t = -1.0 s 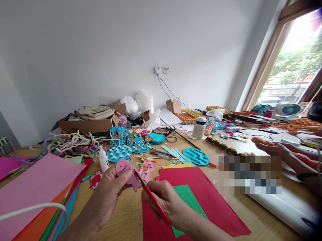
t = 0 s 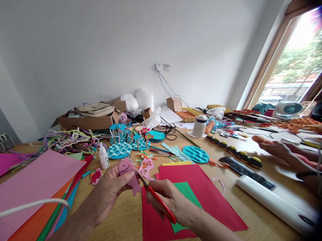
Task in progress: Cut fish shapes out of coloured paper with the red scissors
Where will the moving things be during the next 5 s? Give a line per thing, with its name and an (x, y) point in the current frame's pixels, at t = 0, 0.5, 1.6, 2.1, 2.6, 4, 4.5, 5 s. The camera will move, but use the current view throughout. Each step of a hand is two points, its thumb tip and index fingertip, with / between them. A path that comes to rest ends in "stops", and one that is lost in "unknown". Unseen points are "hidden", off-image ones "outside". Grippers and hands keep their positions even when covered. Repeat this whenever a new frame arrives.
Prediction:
left hand: (137, 170)/(136, 173) (138, 172)/(137, 176) (139, 174)/(137, 178) (139, 174)/(135, 178) (138, 175)/(136, 178) (140, 176)/(137, 182) stops
right hand: (149, 196)/(157, 204) (147, 196)/(159, 206) stops

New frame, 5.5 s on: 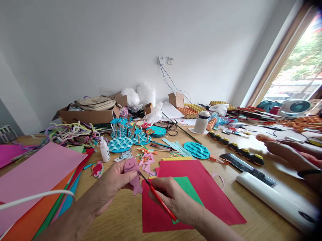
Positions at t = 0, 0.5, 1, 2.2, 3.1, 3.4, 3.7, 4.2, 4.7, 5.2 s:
pink paper fish: (132, 174) (132, 176) (131, 176) (136, 174) (138, 175) (137, 176) (137, 177) (138, 179) stops
right hand: (149, 190)/(161, 201) (149, 190)/(161, 200) (149, 191)/(160, 199) (145, 191)/(154, 202) (145, 186)/(150, 202) (146, 186)/(149, 202) (144, 190)/(149, 205) (144, 194)/(154, 206) (147, 188)/(152, 205) (146, 190)/(150, 206)

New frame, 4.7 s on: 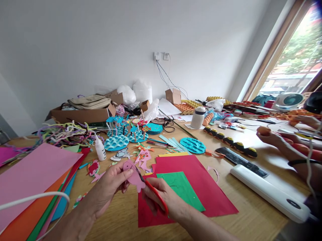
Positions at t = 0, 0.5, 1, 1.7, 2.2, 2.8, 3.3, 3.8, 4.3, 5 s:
pink paper fish: (133, 175) (132, 177) (133, 178) (134, 179) (134, 180) (134, 179) (135, 182) (134, 182) (134, 184) (134, 185)
left hand: (135, 169)/(133, 174) (135, 171)/(131, 178) (136, 170)/(133, 177) (137, 172)/(134, 176) (137, 171)/(133, 177) (136, 168)/(134, 175) (137, 171)/(135, 178) (137, 170)/(134, 178) (137, 170)/(134, 180) (137, 172)/(134, 181)
right hand: (140, 184)/(146, 200) (139, 187)/(144, 201) (139, 189)/(144, 200) (138, 190)/(146, 200) (137, 190)/(149, 201) (137, 192)/(149, 201) (140, 188)/(147, 201) stops

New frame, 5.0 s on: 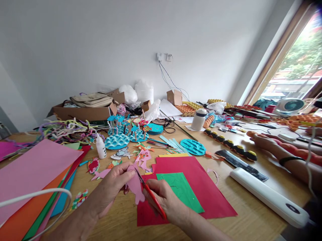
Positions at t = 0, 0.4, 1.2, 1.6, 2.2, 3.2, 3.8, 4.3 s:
red scissors: (148, 191) (148, 191) (148, 191) (148, 191) (149, 191) (150, 194) (148, 199) (144, 203)
pink paper fish: (135, 184) (135, 184) (134, 186) (134, 189) (133, 191) (127, 196) (119, 202) (113, 205)
thin pink paper scrap: hidden hidden hidden hidden hidden hidden (133, 187) (131, 194)
left hand: (138, 171)/(135, 180) (138, 167)/(135, 178) (138, 169)/(135, 179) (139, 170)/(137, 181) (140, 171)/(138, 181) (138, 176)/(137, 182) (132, 184)/(125, 191) (126, 191)/(120, 197)
right hand: (139, 188)/(151, 201) (140, 190)/(151, 200) (139, 188)/(149, 200) (139, 189)/(150, 200) (141, 189)/(152, 200) (142, 195)/(153, 202) (140, 201)/(153, 208) (137, 204)/(151, 213)

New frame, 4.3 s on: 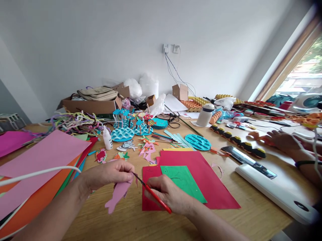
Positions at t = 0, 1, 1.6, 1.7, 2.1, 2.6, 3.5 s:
red scissors: (149, 191) (154, 182) (162, 168) (166, 165) (172, 160) (166, 164) (164, 165)
pink paper fish: (120, 191) (120, 209) (120, 209) (120, 209) (120, 209) (120, 209) (116, 169)
thin pink paper scrap: (137, 181) (141, 187) (141, 188) (142, 179) hidden hidden hidden
left hand: (133, 179)/(127, 184) (134, 176)/(137, 169) (144, 182)/(142, 184) (145, 173)/(144, 170) (150, 147)/(150, 142) (124, 190)/(128, 188) (122, 161)/(122, 161)
right hand: (143, 191)/(155, 200) (148, 179)/(152, 193) (161, 161)/(159, 174) (165, 157)/(161, 171) (170, 152)/(166, 164) (164, 155)/(162, 167) (160, 157)/(160, 170)

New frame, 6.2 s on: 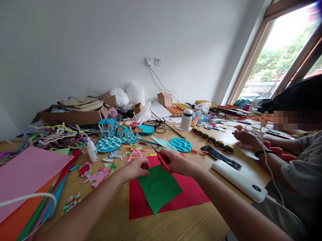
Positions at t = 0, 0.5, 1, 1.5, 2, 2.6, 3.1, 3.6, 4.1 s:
red scissors: (162, 159) (154, 155) (147, 158) (151, 144) (157, 184) (135, 193) (129, 197) (137, 192) (136, 186)
green paper sheet with fish drawing: (159, 187) (141, 178) (125, 177) (125, 163) (109, 144) (104, 146) (104, 147) stops
left hand: (152, 170)/(151, 168) (135, 171)/(133, 172) (124, 154)/(121, 162) (121, 166)/(123, 166) (113, 153)/(112, 149) (112, 157)/(110, 154) (112, 158)/(110, 158) (113, 159)/(111, 156) (114, 160)/(110, 163)
right hand: (163, 166)/(162, 162) (151, 165)/(153, 157) (144, 167)/(146, 159) (145, 152)/(148, 146) (149, 176)/(153, 191) (127, 186)/(128, 201) (119, 192)/(128, 206) (127, 182)/(132, 199) (128, 177)/(128, 192)

